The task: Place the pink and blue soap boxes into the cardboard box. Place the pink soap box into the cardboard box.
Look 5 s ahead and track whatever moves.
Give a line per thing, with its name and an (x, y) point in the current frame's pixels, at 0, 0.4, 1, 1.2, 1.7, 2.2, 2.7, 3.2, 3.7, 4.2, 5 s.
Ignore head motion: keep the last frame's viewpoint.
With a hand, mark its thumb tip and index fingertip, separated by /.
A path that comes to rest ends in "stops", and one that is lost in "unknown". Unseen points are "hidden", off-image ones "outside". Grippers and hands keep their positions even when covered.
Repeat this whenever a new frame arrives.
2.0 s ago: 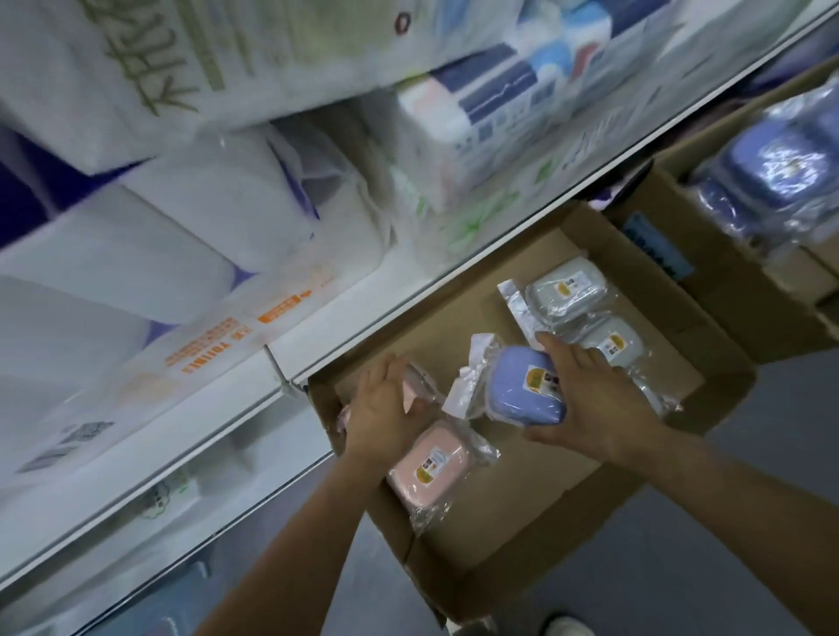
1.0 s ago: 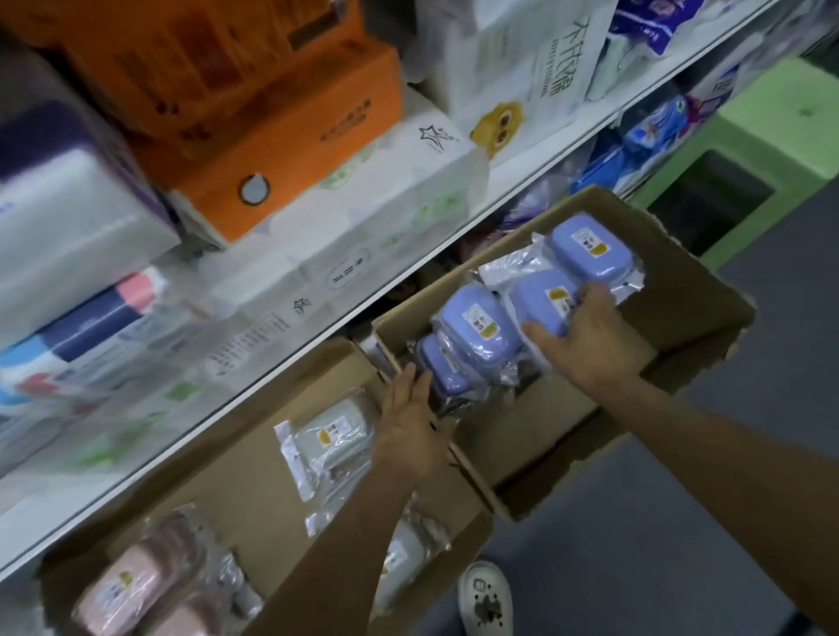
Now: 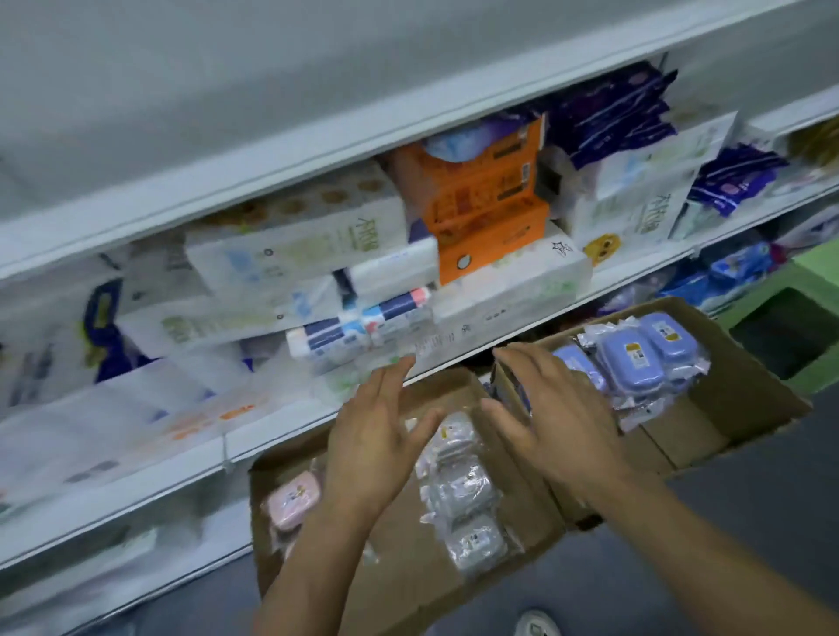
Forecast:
pink soap box: hidden outside outside outside outside outside outside outside (243, 570) (287, 584) (318, 616)
pink soap box: hidden outside outside outside outside outside outside (83, 433) (346, 600) (334, 635) hidden
left hand: (442, 405)/(414, 353) outside unknown
right hand: (486, 400)/(497, 359) outside outside outside outside outside outside outside/(18, 415) (303, 581)/(365, 559) (324, 597)/(367, 610) (338, 610)/(352, 581)

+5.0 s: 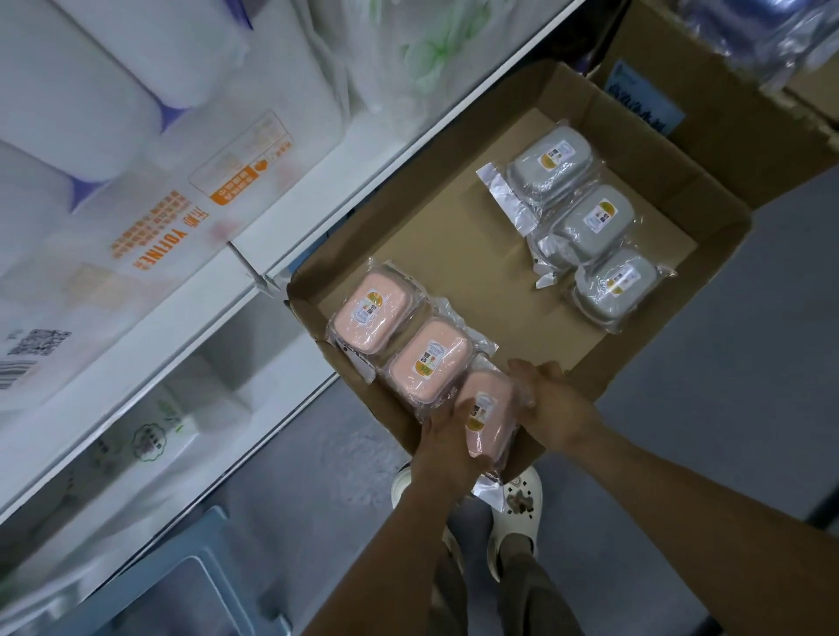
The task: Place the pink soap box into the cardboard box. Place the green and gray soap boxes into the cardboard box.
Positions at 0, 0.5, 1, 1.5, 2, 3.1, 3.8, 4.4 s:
left hand: (493, 453)/(470, 396) (444, 432)/(425, 380) unknown
right hand: (513, 397)/(510, 364) (505, 426)/(490, 382) unknown

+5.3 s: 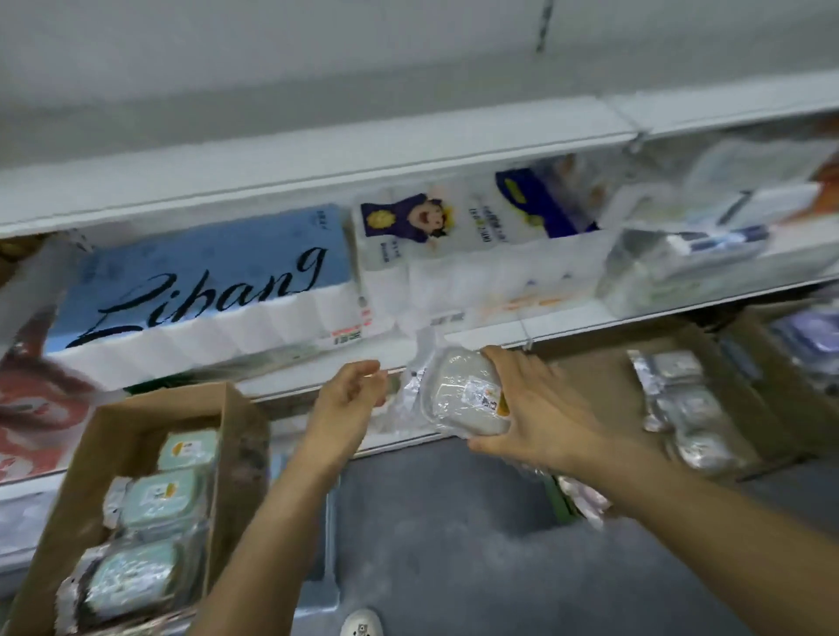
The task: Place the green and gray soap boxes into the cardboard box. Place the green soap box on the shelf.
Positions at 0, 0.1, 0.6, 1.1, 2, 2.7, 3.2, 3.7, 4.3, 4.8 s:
gray soap box: (468, 391) (590, 411) outside (817, 437) (771, 425) hidden hidden hidden hidden hidden
green soap box: (134, 577) (134, 577) (134, 577) (134, 577) (134, 577) (134, 577) (134, 577) (134, 577) (162, 565) (114, 532)
green soap box: (161, 498) (161, 498) (161, 498) (161, 498) (161, 498) (161, 498) (161, 498) (161, 498) (147, 501) (122, 453)
left hand: (383, 376)/(386, 367) (492, 392)/(491, 382) (754, 425)/(725, 403) (700, 436)/(672, 423) (684, 444)/(648, 422) (625, 493)/(561, 464) outside (87, 557)/(67, 556) (129, 585)/(146, 530) (98, 580)/(102, 500)
right hand: (463, 440)/(477, 348) (585, 464)/(598, 368) outside outside/(815, 409) (754, 415)/(727, 401) (678, 396)/(633, 360) (371, 497)/(329, 451) (160, 467)/(140, 444) (159, 520)/(140, 468) (125, 486)/(119, 414)

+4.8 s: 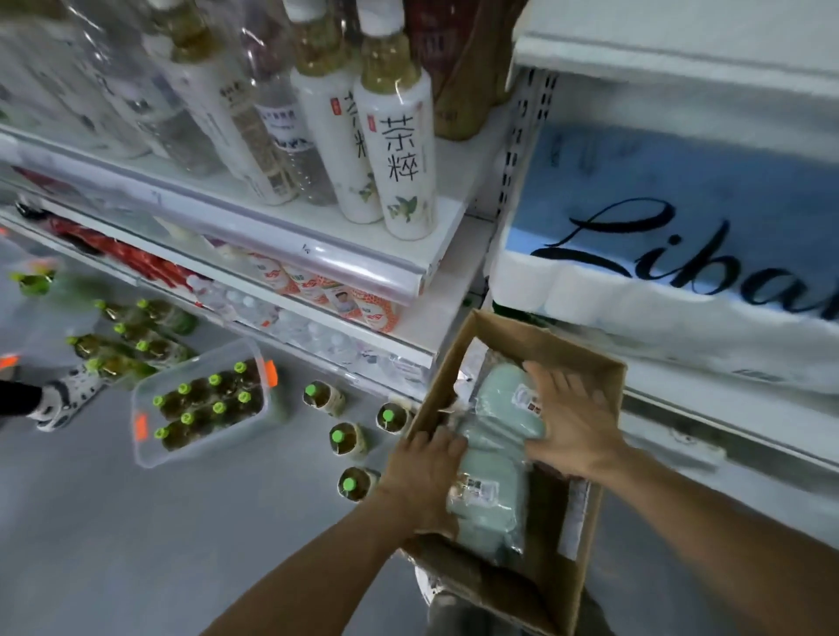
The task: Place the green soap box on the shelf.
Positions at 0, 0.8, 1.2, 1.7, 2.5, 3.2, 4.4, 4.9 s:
green soap box: (488, 488) (788, 181) outside outside outside outside stops
green soap box: (514, 400) outside outside outside stops
green soap box: (520, 396) (520, 396) (520, 396) (520, 396) (520, 396) (520, 396) (511, 392) (576, 347)
green soap box: hidden hidden hidden hidden hidden (652, 468) (502, 454) (504, 427)
left hand: (458, 524)/(468, 431) (635, 339)/(703, 79) outside outside outside outside (476, 467)/(499, 406) (477, 470)/(475, 375)
right hand: (513, 446)/(526, 353) outside outside outside outside outside (509, 416)/(507, 345) (564, 374)/(567, 266)

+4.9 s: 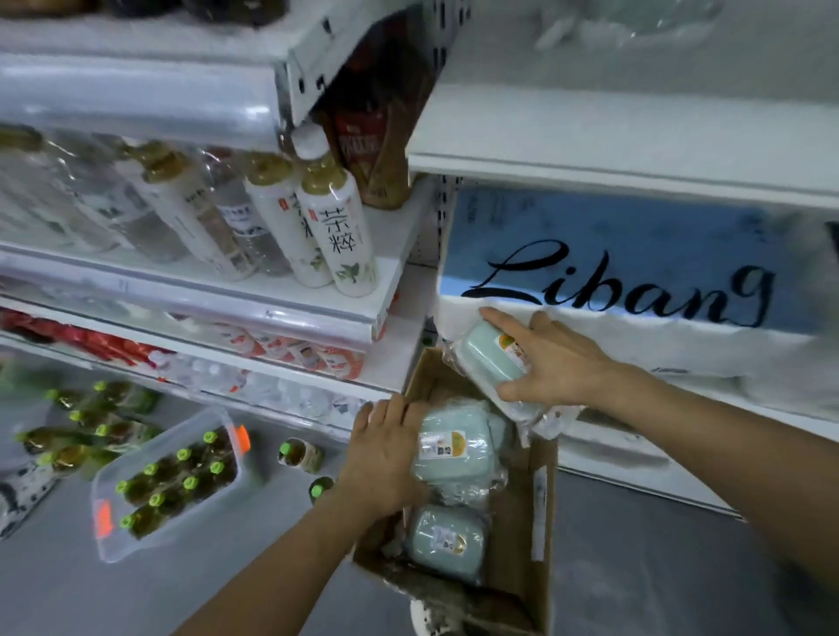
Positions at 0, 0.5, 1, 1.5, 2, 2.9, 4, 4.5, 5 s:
green soap box: (502, 366) (674, 177) (725, 82) (663, 18) (671, 38) stops
green soap box: (455, 443) (470, 315) (510, 94) outside outside outside hidden hidden hidden
green soap box: hidden (476, 425) (476, 425) (476, 425) (476, 425) (476, 425) (476, 425) (469, 423) (494, 389)
green soap box: hidden (462, 475) (462, 475) (462, 475) (462, 475) (462, 475) (462, 475) (468, 483) (482, 465)
left hand: (439, 486)/(427, 403) (441, 395)/(420, 247) (479, 236)/(432, 79) (514, 81)/outside outside (614, 60)/outside (448, 452)/(454, 442) (450, 481)/(456, 463) (453, 468)/(467, 418)
right hand: (495, 390)/(484, 302) (623, 207)/(641, 53) (825, 52)/(805, 18) (641, 53)/(667, 0) outside (707, 39)/outside (492, 439)/(483, 417) (467, 446)/(460, 393) (491, 428)/(483, 349)

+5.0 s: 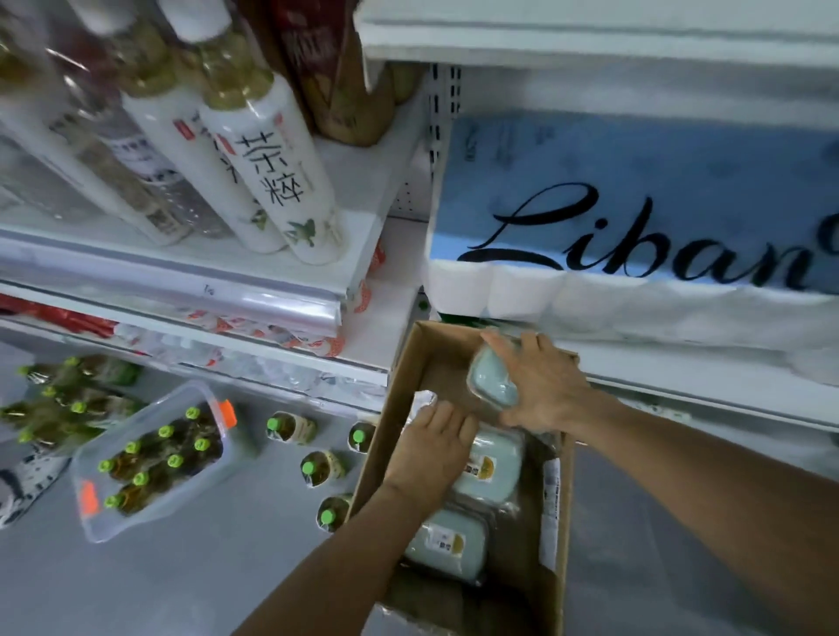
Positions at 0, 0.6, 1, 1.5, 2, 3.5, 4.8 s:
green soap box: (498, 374) (656, 294) hidden hidden outside hidden hidden
green soap box: (484, 464) (453, 393) hidden hidden hidden outside hidden
left hand: (449, 467)/(467, 409) (444, 494)/(398, 346) (474, 386)/outside unknown
right hand: (494, 421)/(486, 325) (656, 261)/(683, 214) unknown

